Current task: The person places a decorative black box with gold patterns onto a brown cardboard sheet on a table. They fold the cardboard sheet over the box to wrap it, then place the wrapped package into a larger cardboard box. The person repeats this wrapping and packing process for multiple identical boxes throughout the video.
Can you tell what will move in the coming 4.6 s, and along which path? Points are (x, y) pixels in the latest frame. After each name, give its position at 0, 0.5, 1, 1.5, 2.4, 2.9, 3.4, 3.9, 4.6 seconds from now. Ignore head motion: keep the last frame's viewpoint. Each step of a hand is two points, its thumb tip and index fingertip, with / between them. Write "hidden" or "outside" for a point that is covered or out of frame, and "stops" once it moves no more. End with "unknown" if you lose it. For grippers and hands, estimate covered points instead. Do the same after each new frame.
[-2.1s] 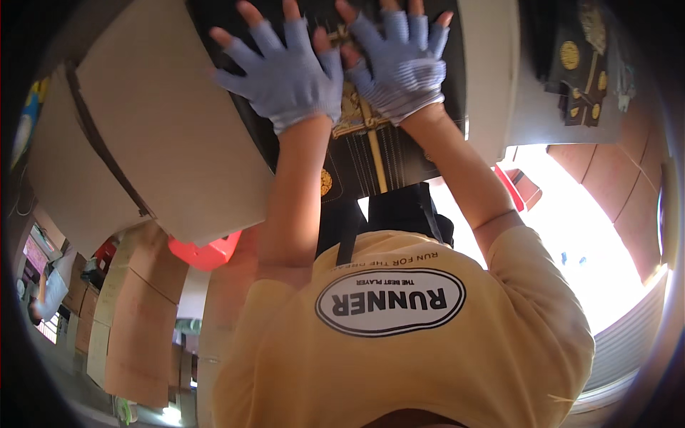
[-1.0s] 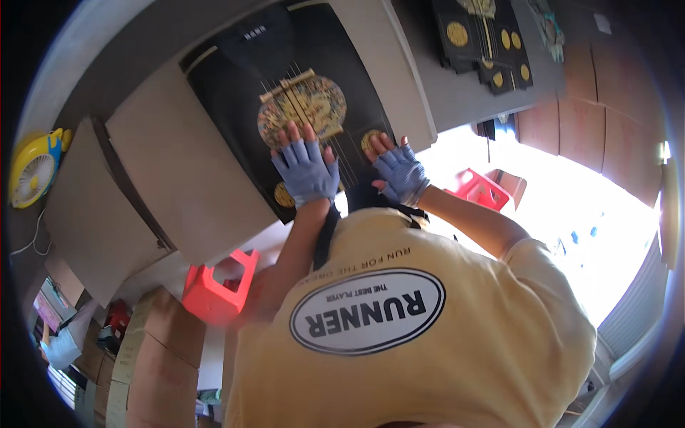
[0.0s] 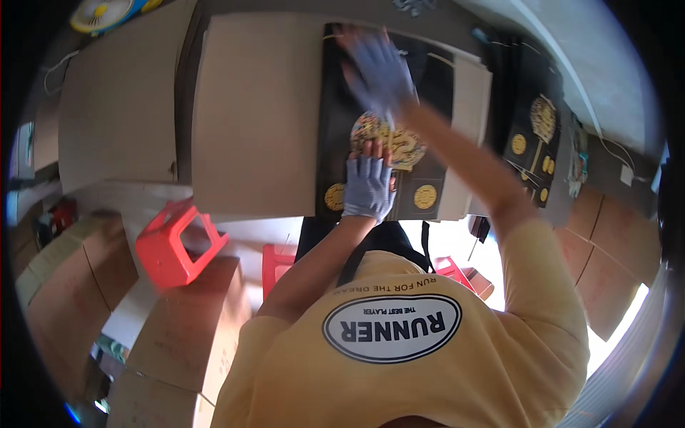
black and gold printed sheet with brown back: (386, 134) (392, 146) (400, 150) (451, 165) (533, 132) (536, 134) stops
black and gold printed sheet with brown back: (278, 123) (278, 123) (278, 123) (278, 123) (278, 123) (278, 123) (373, 124) (358, 120) (352, 111)
left hand: (393, 180)/(388, 151) (400, 189)/(396, 159) (393, 112)/(385, 96) (425, 131)/(426, 99) (513, 119)/(520, 99) (513, 148)/(521, 132) (390, 226)/(398, 212) (366, 211)/(371, 196) (204, 125)/(194, 126)
right hand: (348, 71)/(349, 36) (275, 232)/(262, 223) (372, 215)/(367, 220) (435, 215)/(431, 205) (526, 133)/(538, 128) (508, 163)/(526, 161) (459, 150)/(475, 140) (473, 139)/(476, 139) (477, 131)/(483, 133)

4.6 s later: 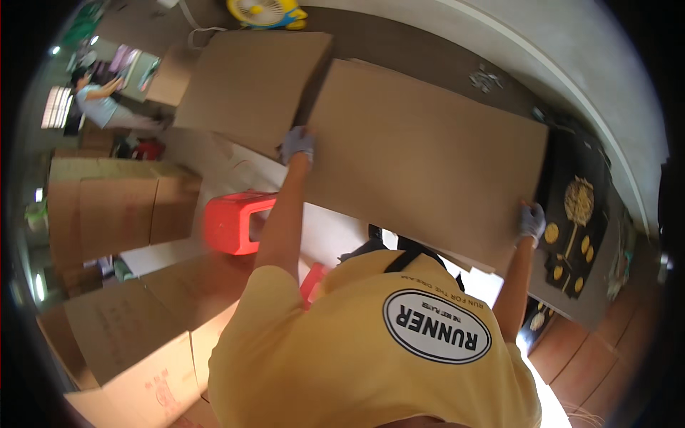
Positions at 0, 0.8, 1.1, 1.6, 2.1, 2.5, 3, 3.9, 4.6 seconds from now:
black and gold printed sheet with brown back: (423, 160) (458, 176) (471, 183) (450, 189) (432, 186) (430, 186) (454, 185) (442, 183) (447, 172)
left hand: (312, 131)/(304, 130) (366, 124)/(359, 121) (449, 150)/(443, 116) (439, 146)/(435, 122) (433, 144)/(432, 123) (433, 147)/(434, 125) (446, 125)/(440, 105) (423, 142)/(419, 119) (406, 190)/(406, 165)
right hand: (522, 202)/(529, 206) (549, 202)/(552, 185) (509, 169)/(518, 147) (475, 151)/(486, 134) (444, 152)/(460, 135) (445, 156)/(460, 139) (453, 157)/(467, 141) unknown

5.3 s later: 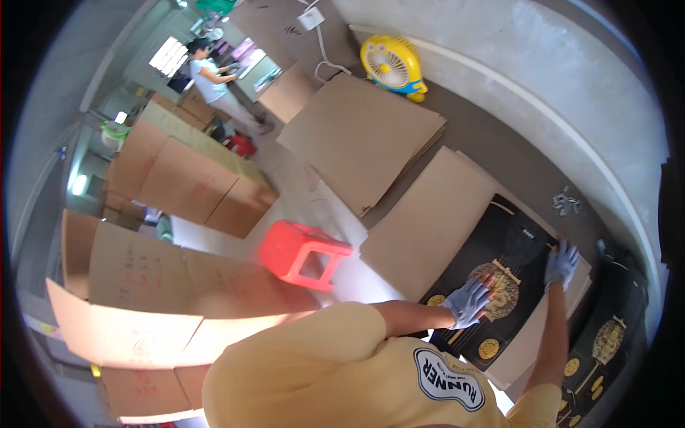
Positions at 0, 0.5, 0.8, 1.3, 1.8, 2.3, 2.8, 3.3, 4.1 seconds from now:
black and gold printed sheet with brown back: (496, 287) (499, 283) (499, 285) (489, 287) (494, 284) (491, 287) (608, 327) (612, 335) (610, 337)
black and gold printed sheet with brown back: (428, 225) (428, 225) (428, 225) (428, 225) (428, 225) (428, 225) (428, 225) (428, 225) (490, 265)
left hand: (483, 313)/(491, 290) (488, 308)/(496, 283) (489, 312)/(496, 287) (480, 312)/(488, 289) (483, 304)/(493, 280) (471, 296)/(481, 274) (590, 332)/(604, 307) (598, 333)/(611, 308) (449, 314)/(461, 302)
right hand: (550, 249)/(558, 237) (499, 322)/(516, 301) (490, 337)/(510, 316) (541, 243)/(553, 226) (458, 373)/(475, 363) (477, 347)/(472, 342) (584, 377)/(589, 375) (563, 379)/(583, 375) (546, 329)/(550, 334)

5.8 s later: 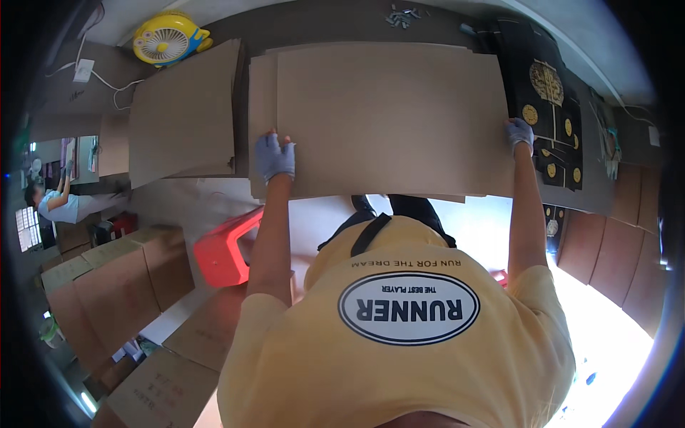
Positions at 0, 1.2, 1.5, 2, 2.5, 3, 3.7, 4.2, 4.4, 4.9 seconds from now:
left hand: (293, 136)/(275, 128) (369, 100)/(361, 81) (370, 98)/(362, 79) (367, 98)/(361, 79) (395, 164)/(388, 140) (389, 165)/(385, 141) (392, 172)/(386, 148) (394, 164)/(390, 141) (397, 167)/(391, 143) (406, 167)/(398, 142)
right hand: (506, 119)/(509, 121) (392, 113)/(397, 88) (391, 113)/(397, 86) (394, 116)/(399, 88) (390, 113)/(395, 90) (399, 196)/(401, 170) (398, 32)/(402, 32) (431, 223)/(419, 201) (401, 174)/(389, 155) (298, 129)/(284, 110)

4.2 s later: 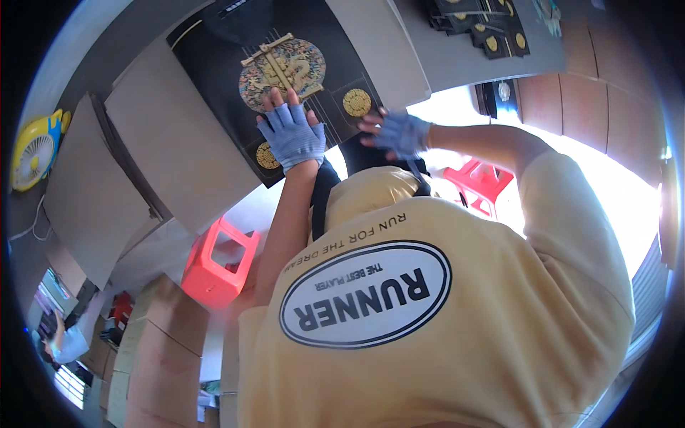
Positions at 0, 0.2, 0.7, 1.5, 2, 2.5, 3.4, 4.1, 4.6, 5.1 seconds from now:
black and gold printed sheet with brown back: (281, 77) (280, 79) (287, 75) (307, 80) outside outside outside stops
black and gold printed sheet with brown back: (182, 139) (182, 139) (182, 139) (182, 139) (182, 139) (182, 139) (269, 74) (257, 83) (257, 84) (259, 76)
left hand: (309, 112)/(291, 90) (314, 113)/(294, 92) (324, 108)/(302, 86) (342, 121)/(321, 97) outside outside (203, 163)/(185, 157) (156, 184)/(156, 185) (149, 186)/(152, 185) (156, 174)/(156, 175)
right hand: (380, 153)/(356, 135) (321, 123)/(297, 109) (189, 136)/(165, 125) (368, 137)/(354, 142) (467, 16)/(463, 18) (414, 47)/(418, 34) (400, 15)/(402, 12) (374, 25)/(388, 17) (379, 22)/(391, 14) (395, 14)/(394, 10)

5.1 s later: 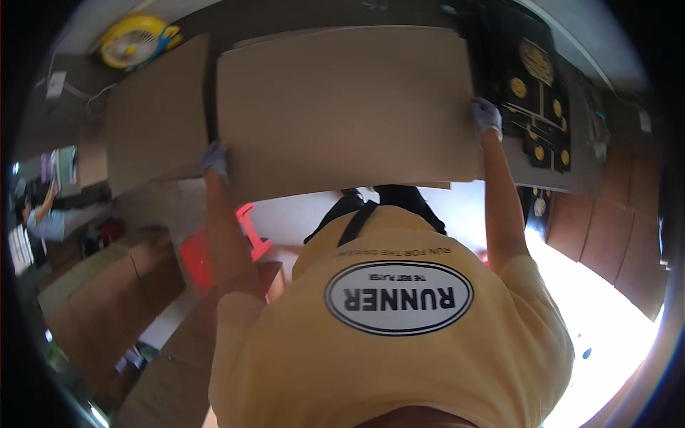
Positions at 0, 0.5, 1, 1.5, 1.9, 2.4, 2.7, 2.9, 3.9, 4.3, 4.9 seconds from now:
black and gold printed sheet with brown back: (348, 107) (357, 108) (373, 118) (369, 115) (363, 116) (366, 130) (366, 133) (369, 133) (363, 120) stops
left hand: (223, 138)/(221, 140) (245, 131)/(227, 127) (257, 101)/(251, 96) (347, 85)/(335, 67) (343, 91)/(338, 71) (343, 91)/(338, 70) (343, 91)/(339, 72) (346, 95)/(341, 75) (365, 158)/(360, 132) (365, 156)/(360, 130) (368, 161)/(362, 134)
right hand: (468, 102)/(469, 98) (473, 97)/(478, 97) (477, 81)/(475, 65) (385, 78)/(391, 54) (366, 98)/(372, 72) (367, 103)/(372, 73) (363, 106)/(371, 75) (366, 108)/(374, 76) (384, 81)/(381, 59) (378, 92)/(368, 70) (384, 32)/(384, 12)

